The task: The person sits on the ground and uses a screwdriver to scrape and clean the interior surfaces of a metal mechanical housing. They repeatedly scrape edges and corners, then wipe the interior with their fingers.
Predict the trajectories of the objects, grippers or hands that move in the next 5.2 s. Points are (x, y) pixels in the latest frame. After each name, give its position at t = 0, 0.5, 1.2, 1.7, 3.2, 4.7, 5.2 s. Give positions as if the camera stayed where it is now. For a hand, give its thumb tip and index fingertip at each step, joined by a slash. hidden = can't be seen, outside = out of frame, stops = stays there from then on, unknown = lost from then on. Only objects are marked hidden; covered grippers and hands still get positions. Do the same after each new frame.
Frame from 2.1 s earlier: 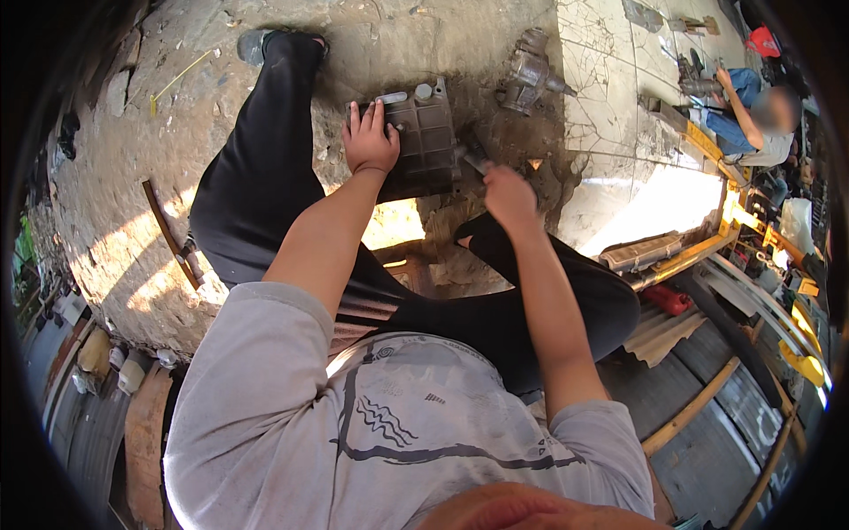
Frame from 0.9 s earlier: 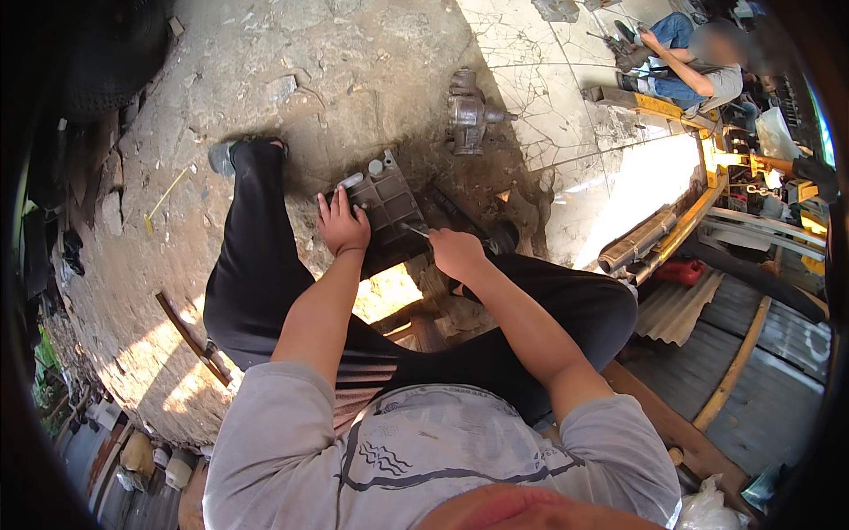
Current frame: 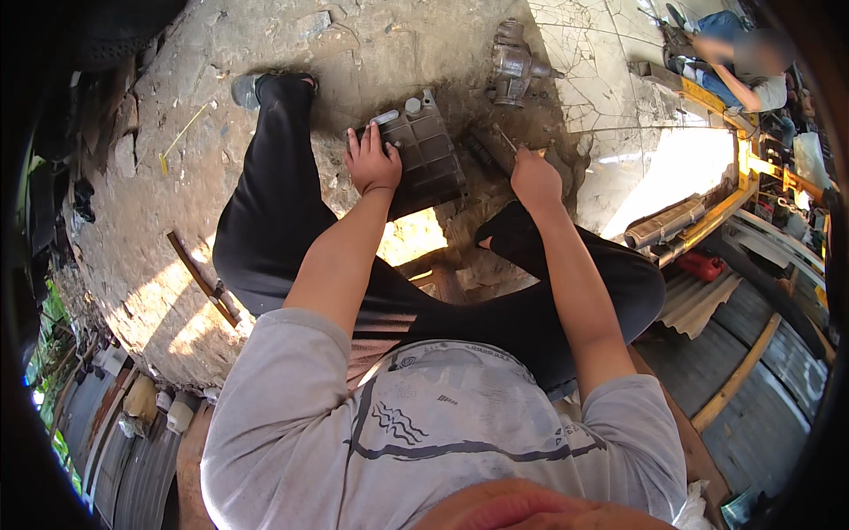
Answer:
thin metal screwdriver: (508, 140) (482, 157) (526, 142) (478, 181) (462, 144) stops
wooden-handled wire brush: (492, 148) (492, 148) (492, 148) (492, 148) hidden (517, 142) (493, 223)
left hand: (387, 146)/(373, 123) (387, 145)/(373, 123) (386, 145)/(373, 123) (385, 145)/(374, 123) (387, 145)/(374, 123) (393, 142)/(378, 119) (383, 169)/(367, 144)
right hand: (515, 169)/(513, 164) (501, 176)/(497, 171) (529, 160)/(528, 161) (489, 194)/(487, 188) (481, 191)/(499, 180) (547, 168)/(553, 140) (518, 212)/(522, 198)

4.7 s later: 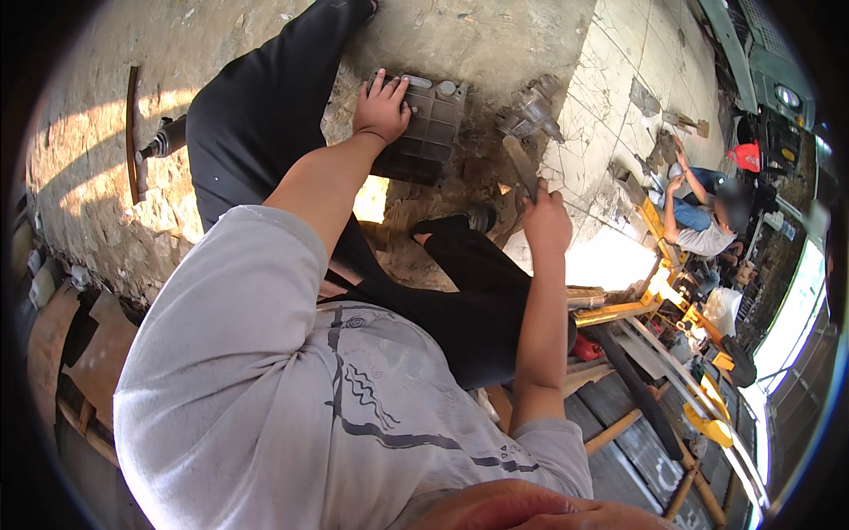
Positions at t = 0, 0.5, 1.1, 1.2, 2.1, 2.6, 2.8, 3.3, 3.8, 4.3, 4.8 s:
wooden-handled wire brush: (523, 168) (476, 205) (509, 152) (509, 156) (473, 161) (453, 137) (435, 98) (391, 97) (394, 97) (395, 91) (402, 98)
left hand: (403, 104)/(406, 77) (377, 122)/(376, 92) (389, 141)/(400, 79) (388, 146)/(396, 83) (378, 152)/(393, 125) (373, 165)/(383, 151) (367, 167)/(379, 152) (381, 181)/(389, 165) unknown
right hand: (525, 201)/(541, 183) (493, 223)/(499, 213) (521, 168)/(523, 151) (526, 170)/(524, 153) (484, 188)/(491, 160) (461, 171)/(467, 145) (435, 128)/(443, 107) (415, 126)/(420, 101) (412, 120)/(419, 96) (411, 115)/(419, 88) (415, 120)/(421, 96)

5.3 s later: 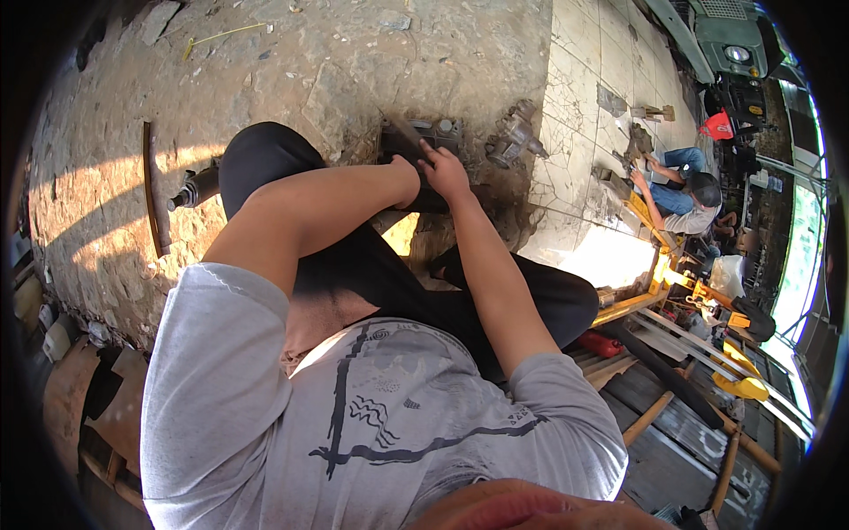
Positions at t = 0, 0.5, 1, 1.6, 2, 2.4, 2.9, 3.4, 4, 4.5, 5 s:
wooden-handled wire brush: (407, 135) (404, 137) (405, 137) (444, 126) (405, 140) (438, 137) (441, 136) (432, 131) (418, 143) (452, 160) (530, 193)
left hand: (393, 205)/(394, 193) (397, 199)/(395, 191) (399, 200)/(400, 193) (401, 201)/(400, 192) (403, 199)/(402, 191) (395, 197)/(394, 192) (394, 200)/(396, 191) (390, 197)/(389, 191) (388, 197)/(389, 189) (390, 195)/(390, 190) (378, 191)/(388, 178)
right hand: (424, 163)/(426, 140) (417, 159)/(421, 137) (422, 156)/(426, 134) (430, 152)/(440, 132) (418, 166)/(422, 143) (423, 162)/(431, 141) (429, 156)/(441, 137) (423, 159)/(429, 136) (425, 169)/(434, 145) (465, 186)/(473, 156) (545, 220)/(547, 202)

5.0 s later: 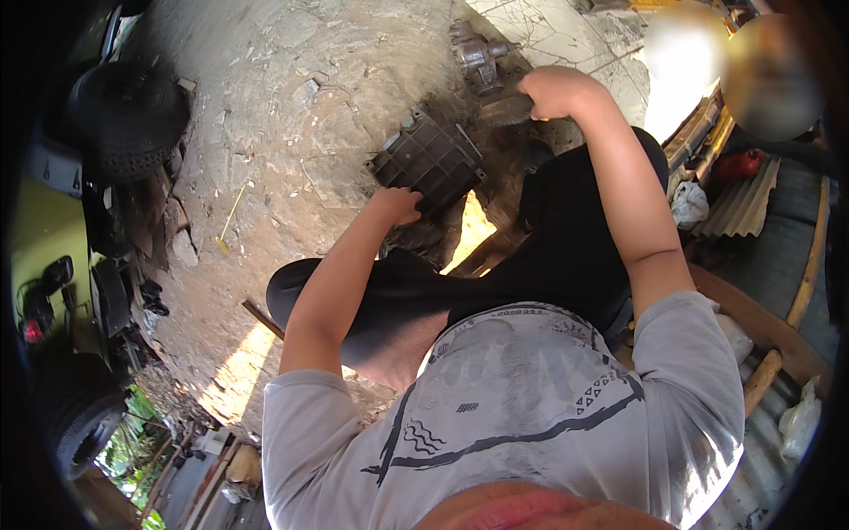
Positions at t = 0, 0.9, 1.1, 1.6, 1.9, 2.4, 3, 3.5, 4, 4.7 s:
ribbed metal gearbox housing: (427, 164) (422, 164) (424, 164) (421, 167) (407, 171) (369, 205) (378, 198) (369, 202) (386, 175) (384, 197)
wooden-handled wire brush: (507, 107) (494, 53) (501, 52) (516, 46) (507, 49) (502, 53) (489, 58) (480, 60) (494, 62) (487, 57)
left hand: (416, 214)/(417, 195) (451, 147)/(394, 140) (448, 154)/(398, 138) (437, 161)/(388, 144) (406, 175)/(363, 158) (355, 215)/(349, 206) (370, 210)/(358, 197) (365, 218)/(353, 204) (373, 191)/(370, 188) (379, 198)/(340, 204)
right hand: (542, 116)/(531, 97) (532, 60)/(519, 62) (535, 61)/(522, 56) (545, 48)/(533, 48) (542, 50)/(533, 50) (534, 55)/(530, 54) (527, 66)/(516, 53) (513, 69)/(498, 56) (520, 70)/(502, 54) (518, 59)/(496, 37)

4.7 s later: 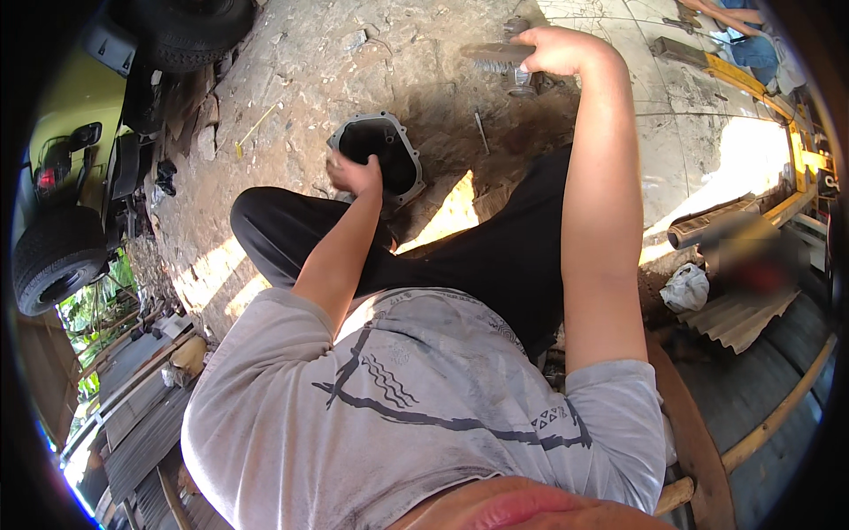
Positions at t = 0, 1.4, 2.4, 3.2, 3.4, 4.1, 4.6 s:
ribbed metal gearbox housing: (377, 158) (394, 141) (400, 151) (399, 149) (404, 154) stops
wooden-handled wire brush: (497, 54) (490, 51) (482, 52) (485, 57) (487, 64) (539, 113) (497, 203)
left hand: (372, 157)/(335, 152) (448, 163)/(435, 165) (433, 200)/(432, 195) (437, 202)/(436, 185) (408, 188)/(417, 158) (414, 195)/(420, 180) (431, 198)/(438, 177)
right hand: (527, 64)/(516, 38) (522, 67)/(523, 56) (512, 65)/(503, 44) (516, 72)/(510, 56) (515, 80)/(507, 60) (559, 129)/(562, 120) (501, 179)/(507, 185)

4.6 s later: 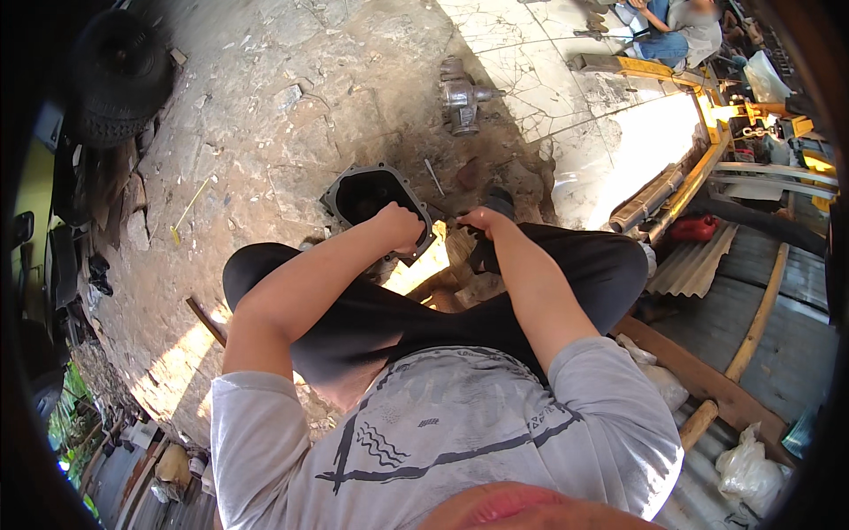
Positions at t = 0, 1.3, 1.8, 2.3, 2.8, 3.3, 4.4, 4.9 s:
thin metal screwdriver: (434, 176) (434, 176) (454, 186) (458, 191) (462, 195) (437, 193) hidden (397, 190)
left hand: (411, 252)/(412, 230) (364, 266)/(361, 247) (372, 248)/(369, 238) (369, 253)/(361, 239) (353, 241)/(349, 214) (334, 226)/(339, 206) (340, 226)/(333, 189) (344, 220)/(347, 207)
right hand: (459, 218)/(463, 222) (441, 191)/(443, 189) (466, 182)/(467, 178) (478, 183)/(475, 179) (476, 183)/(470, 182) (453, 179)/(449, 175) (403, 192)/(404, 190) (408, 191)/(409, 193)

